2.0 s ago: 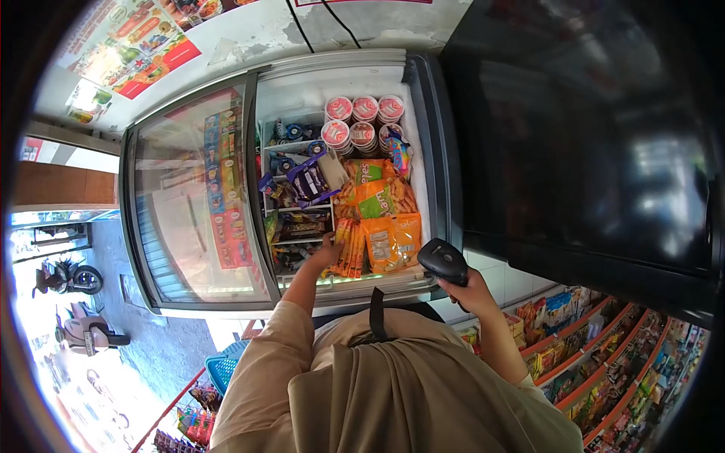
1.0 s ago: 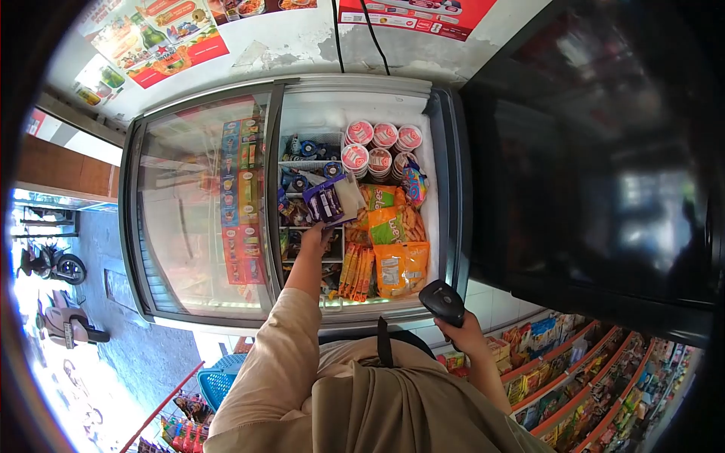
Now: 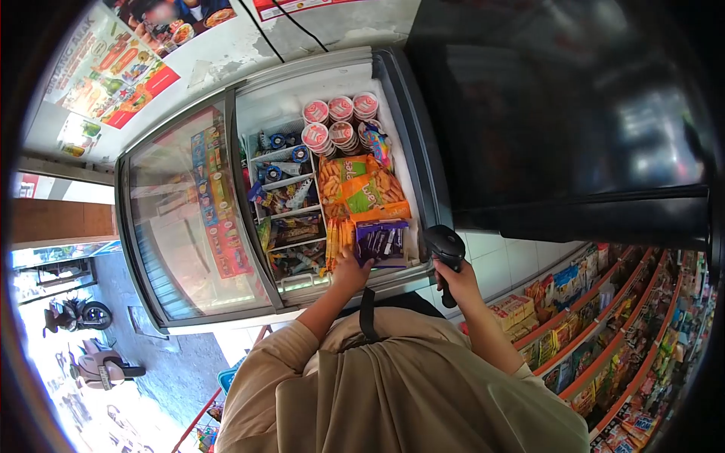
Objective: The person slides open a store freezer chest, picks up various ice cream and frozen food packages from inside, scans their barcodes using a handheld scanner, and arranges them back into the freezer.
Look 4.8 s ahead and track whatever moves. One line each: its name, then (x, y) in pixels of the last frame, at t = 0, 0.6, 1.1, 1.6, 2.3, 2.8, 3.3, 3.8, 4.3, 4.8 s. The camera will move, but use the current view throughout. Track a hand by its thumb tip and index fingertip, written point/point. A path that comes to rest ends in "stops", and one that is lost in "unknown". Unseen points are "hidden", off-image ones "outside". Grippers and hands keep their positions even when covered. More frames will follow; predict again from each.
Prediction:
black handheld barcode scanner: (444, 247) (457, 254) (438, 256) (419, 253) (407, 259) (434, 239) (446, 247) (445, 257) (434, 262) (426, 264)
purple wrapped ice cream bar: hidden hidden (383, 260) (358, 250) (379, 247) (369, 248) hidden hidden hidden hidden
left hand: (364, 261)/(346, 246) (383, 242)/(378, 235) (385, 251)/(389, 253) (359, 256)/(355, 248) (381, 265)/(371, 246) (371, 252)/(368, 254) (396, 247)/(385, 244) (392, 251)/(387, 235) (378, 246)/(370, 234) (387, 258)/(384, 245)
right hand: (436, 263)/(435, 259) (449, 271)/(451, 269) (435, 277)/(437, 271) (420, 278)/(420, 266) (420, 281)/(418, 260) (434, 262)/(434, 245) (445, 268)/(446, 253) (446, 277)/(448, 265) (436, 283)/(438, 268) (431, 285)/(431, 266)

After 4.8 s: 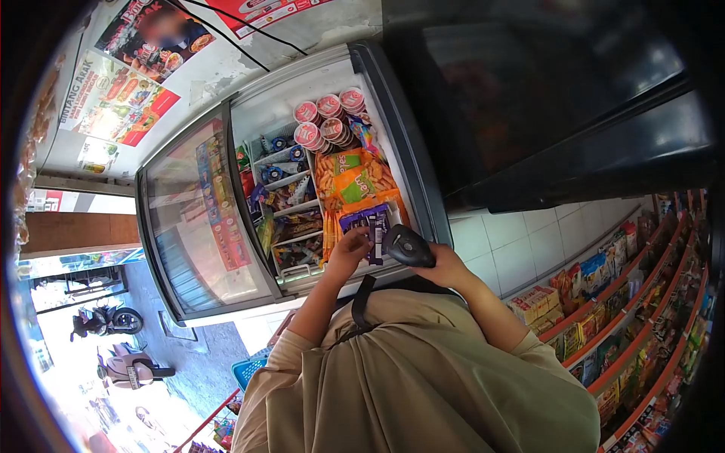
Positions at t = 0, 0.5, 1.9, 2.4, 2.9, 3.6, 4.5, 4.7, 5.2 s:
black handheld barcode scanner: (408, 247) (410, 237) (428, 232) (422, 236) (408, 240) (400, 245) (430, 230) (430, 233) (423, 233)
purple wrapped ice cream bar: (375, 241) (359, 231) hidden hidden hidden hidden hidden hidden hidden
left hand: (371, 244)/(368, 230) (362, 245)/(354, 234) (362, 242)/(356, 239) (360, 240)/(348, 237) (357, 234)/(362, 232) (356, 230)/(372, 248) (384, 232)/(374, 227) (387, 233)/(375, 227) (374, 244)/(390, 228)
right hand: (413, 269)/(415, 250) (415, 262)/(415, 247) (429, 254)/(430, 240) (425, 258)/(426, 243) (414, 263)/(415, 245) (410, 268)/(405, 242) (432, 254)/(433, 237) stops

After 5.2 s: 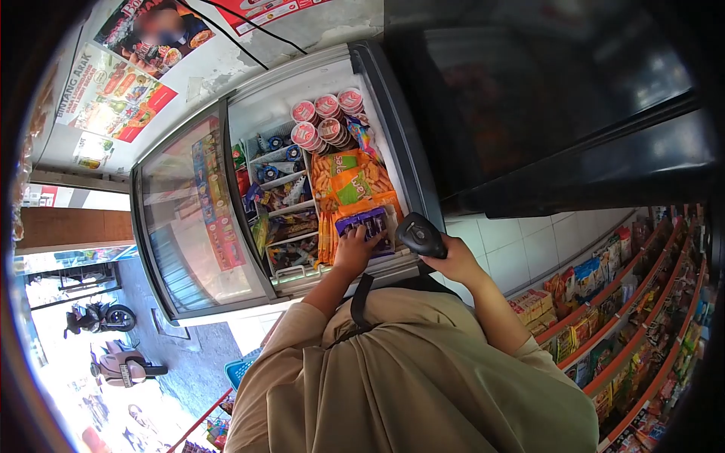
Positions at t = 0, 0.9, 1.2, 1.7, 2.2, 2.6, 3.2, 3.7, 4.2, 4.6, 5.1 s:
black handheld barcode scanner: (420, 237) (411, 242) (393, 228) (373, 235) (392, 244) (388, 243) (369, 242) (369, 238) (370, 238) (394, 232) (414, 232)
left hand: (369, 246)/(386, 230) (350, 239)/(335, 235) (345, 238)/(335, 232) (355, 241)/(342, 236) (353, 239)/(352, 241) (349, 245)/(339, 245) (348, 249)/(345, 248) (350, 248)/(344, 247) (350, 247)/(342, 247) (364, 250)/(362, 245) (349, 247)/(356, 237)
right hand: (423, 259)/(425, 242) (416, 264)/(417, 246) (393, 245)/(397, 233) (381, 253)/(384, 236) (397, 262)/(400, 245) (394, 262)/(397, 246) (379, 261)/(382, 247) (376, 256)/(380, 246) (377, 255)/(381, 244) (397, 248)/(403, 245) (414, 250)/(421, 250)

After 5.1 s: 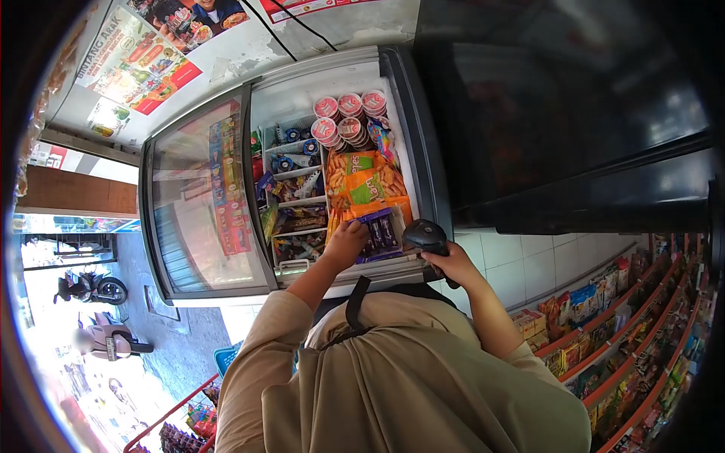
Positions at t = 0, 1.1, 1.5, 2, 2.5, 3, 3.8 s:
black handheld barcode scanner: (425, 238) (307, 250) (300, 253) (323, 240) (322, 224) (309, 229) (288, 231)
purple box of ice cream bars: (379, 233) (357, 240) (374, 237) (376, 233) (382, 230) (383, 232) (386, 236)
left hand: (358, 246)/(365, 237) (289, 250)/(319, 238) (310, 261)/(314, 254) (332, 252)/(338, 241) (332, 234)/(330, 228) (320, 236)/(319, 233) (304, 237)/(302, 232)
right hand: (424, 256)/(429, 256) (322, 259)/(330, 251) (361, 225)/(362, 210) (366, 214)/(368, 207) (372, 214)/(370, 204) (370, 216)/(370, 205) (334, 190)/(330, 162)

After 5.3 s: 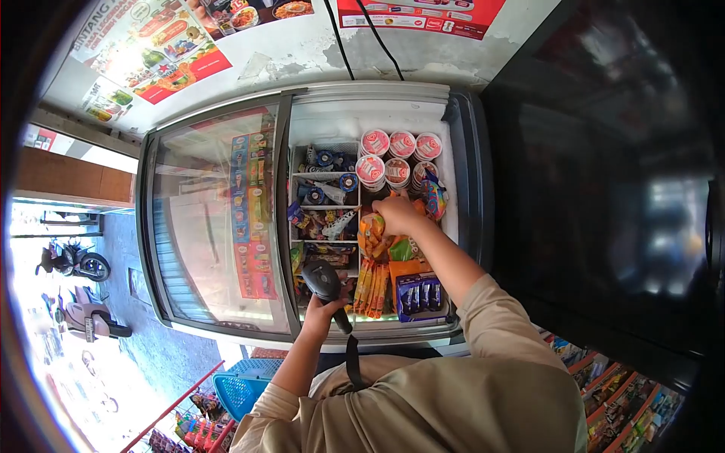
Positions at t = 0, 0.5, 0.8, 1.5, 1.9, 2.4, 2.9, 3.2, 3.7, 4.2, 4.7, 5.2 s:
black handheld barcode scanner: (323, 283) (317, 283) (322, 302) (334, 323) (460, 293) (485, 299) (510, 299) (509, 295) (508, 296) (518, 304) (523, 301) (514, 285)
orange and green frozen food bag: (391, 229) (398, 236) (387, 286) (353, 268) (356, 291) (378, 306) (398, 317) (404, 322) (415, 308) (410, 317) (403, 314) (390, 302)
left hand: (343, 301)/(341, 275) (316, 289)/(331, 281) (311, 316)/(338, 289) (368, 343)/(355, 308) (357, 344)/(340, 304) (374, 376)/(335, 325) (386, 391)/(340, 331) (379, 402)/(339, 332) (383, 358)/(399, 347) (386, 379)/(386, 339) (401, 381)/(386, 338) (378, 349)/(382, 320)
right hand: (386, 239)/(378, 212) (406, 256)/(408, 244) (403, 309)/(391, 313) (356, 364)/(361, 330) (423, 320)/(432, 309) (440, 336)/(461, 298) (458, 334)/(479, 294) (466, 333)/(477, 293) (464, 329)/(477, 294) (468, 344)/(484, 301) (472, 344)/(488, 298) (484, 314)/(490, 287)

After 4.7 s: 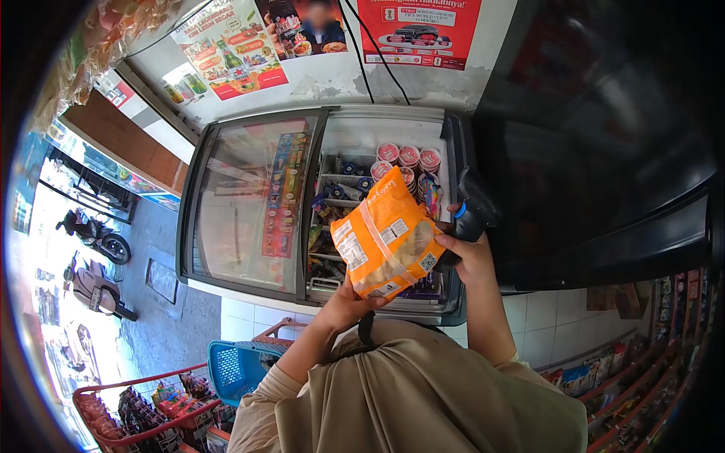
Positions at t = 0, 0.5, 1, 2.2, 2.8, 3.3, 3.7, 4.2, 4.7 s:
black handheld barcode scanner: (475, 206) (466, 196) (390, 272) (382, 284) stops
orange and green frozen food bag: (387, 238) (379, 232) (337, 221) (328, 230) (326, 231) (327, 234) (327, 236) (326, 236) (331, 230)
left hand: (382, 302)/(373, 261) (364, 258)/(371, 243) (330, 240)/(338, 225) (324, 250)/(329, 236) (324, 252)/(327, 237) unknown
right hand: (437, 241)/(448, 208) (445, 218)/(448, 200) (394, 299)/(394, 273) (389, 303)/(388, 278) (389, 303)/(386, 279) (391, 303)/(388, 281) stops

